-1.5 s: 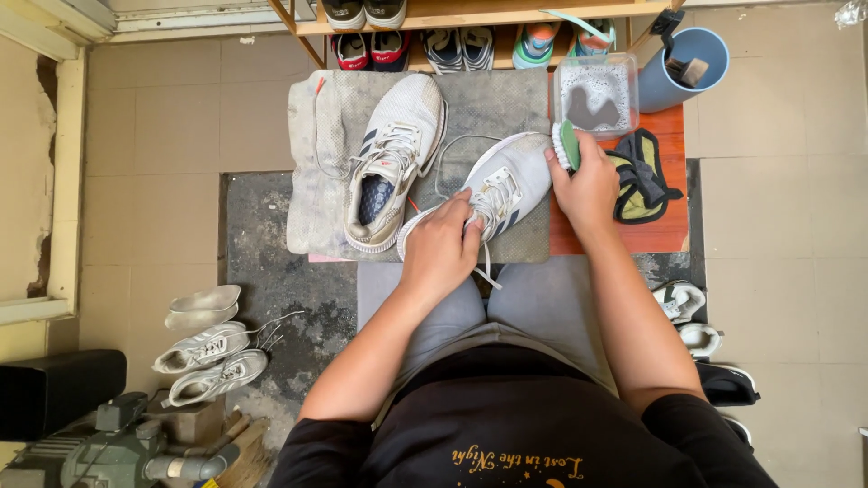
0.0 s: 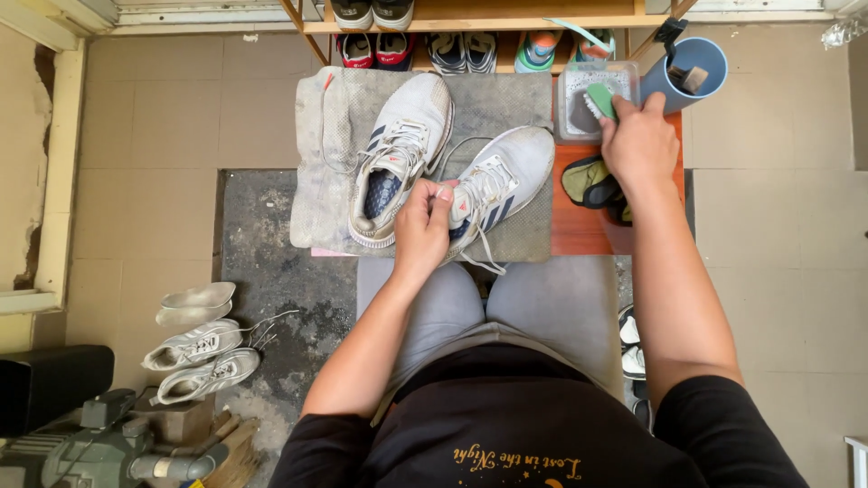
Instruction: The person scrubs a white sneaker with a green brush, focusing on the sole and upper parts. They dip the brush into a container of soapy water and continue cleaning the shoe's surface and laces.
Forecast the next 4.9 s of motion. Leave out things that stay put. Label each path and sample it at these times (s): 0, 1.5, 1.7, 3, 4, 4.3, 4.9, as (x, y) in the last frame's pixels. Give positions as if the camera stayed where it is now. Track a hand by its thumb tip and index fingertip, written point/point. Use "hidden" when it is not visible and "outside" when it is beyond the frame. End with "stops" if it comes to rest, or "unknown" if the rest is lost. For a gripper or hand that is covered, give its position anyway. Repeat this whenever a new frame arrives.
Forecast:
green scrub brush: (602, 104) (498, 166) (483, 176) (458, 204) (490, 186) (493, 183) (489, 190)
left hand: (446, 191)/(448, 200) (433, 185)/(437, 192) (429, 182)/(432, 189) (415, 181)/(422, 185) (428, 181)/(432, 187) stops
right hand: (605, 122)/(614, 102) (507, 183)/(503, 154) (493, 198)/(486, 168) (462, 225)/(457, 186) (492, 205)/(490, 169) (492, 206)/(490, 170) (484, 203)/(482, 170)

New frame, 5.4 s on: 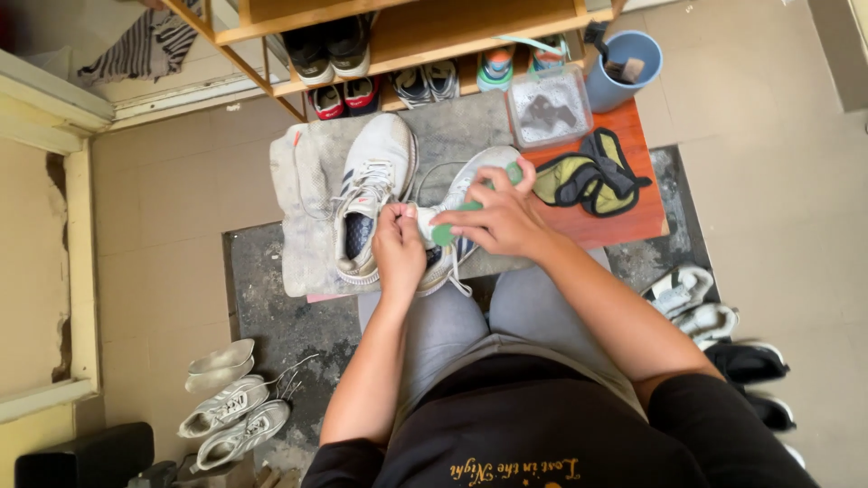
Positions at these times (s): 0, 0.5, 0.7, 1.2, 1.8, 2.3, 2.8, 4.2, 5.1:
green scrub brush: (464, 217) (475, 205) (475, 188) (468, 202) (463, 206) (475, 189) (469, 209) (527, 207) (527, 206)
white sneaker with navy stripes: (462, 220) (466, 234) (469, 232) (469, 234) (471, 232) (474, 228) (475, 230) (505, 224) (505, 225)
left hand: (406, 212)/(410, 216) (414, 207)/(417, 212) (417, 208)/(419, 212) (418, 209)/(422, 214) (421, 209)/(424, 214) (424, 209)/(425, 214) (423, 205)/(424, 210) (469, 182)/(468, 187) (468, 182)/(468, 189)
right hand: (453, 226)/(440, 219) (453, 231)/(464, 205) (452, 215)/(467, 182) (455, 235)/(463, 194) (451, 242)/(454, 192) (460, 220)/(472, 170) (451, 244)/(462, 192) (505, 224)/(530, 195) (503, 223)/(530, 196)

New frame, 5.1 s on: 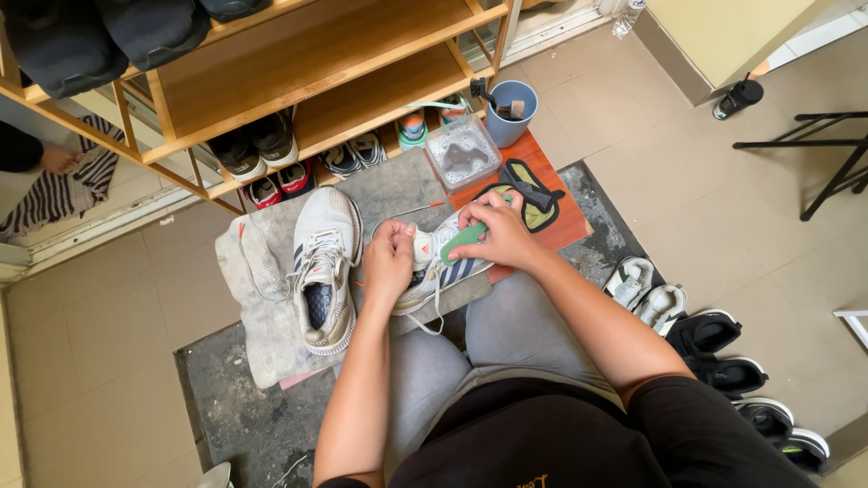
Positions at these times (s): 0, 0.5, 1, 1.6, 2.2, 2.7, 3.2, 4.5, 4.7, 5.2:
green scrub brush: (467, 239) (466, 239) (466, 238) (438, 226) (425, 206) (417, 231) (405, 245) (463, 177) (448, 178) (384, 263)
white sneaker with navy stripes: (452, 260) (451, 261) (450, 260) (444, 253) (441, 253) (437, 249) (422, 230) (383, 244) stops
left hand: (409, 230)/(411, 236) (408, 230)/(411, 237) (408, 229)/(410, 236) (397, 226)/(400, 233) (394, 227)/(397, 231) (386, 226)/(390, 231) (368, 238)/(376, 240) (380, 275)/(368, 247) (378, 274)/(377, 259) (369, 270)/(371, 276)
right hand: (450, 259)/(466, 230) (450, 259)/(466, 230) (450, 259)/(466, 230) (420, 256)/(428, 223) (412, 239)/(425, 196) (402, 252)/(423, 219) (407, 257)/(391, 229) (479, 185)/(477, 181) (441, 205)/(450, 169) (388, 273)/(369, 256)

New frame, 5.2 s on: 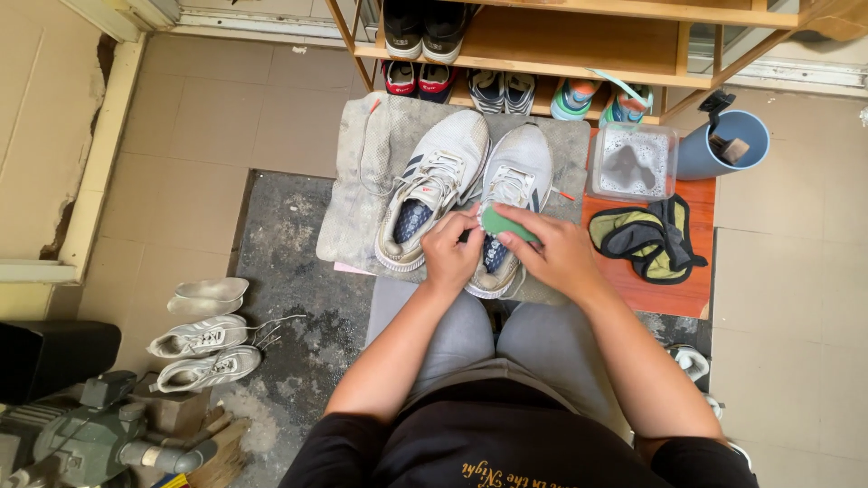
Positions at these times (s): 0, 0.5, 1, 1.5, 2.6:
green scrub brush: (505, 225) (497, 230) (503, 213) (506, 206) (488, 231)
left hand: (483, 221)/(482, 227) (482, 220)/(477, 229) (484, 219)/(482, 225) (482, 218)/(480, 223) (477, 217)/(466, 209)
right hand: (503, 236)/(494, 209) (495, 242)/(494, 212) (506, 225)/(502, 199) (510, 220)/(506, 191) (489, 242)/(482, 209)

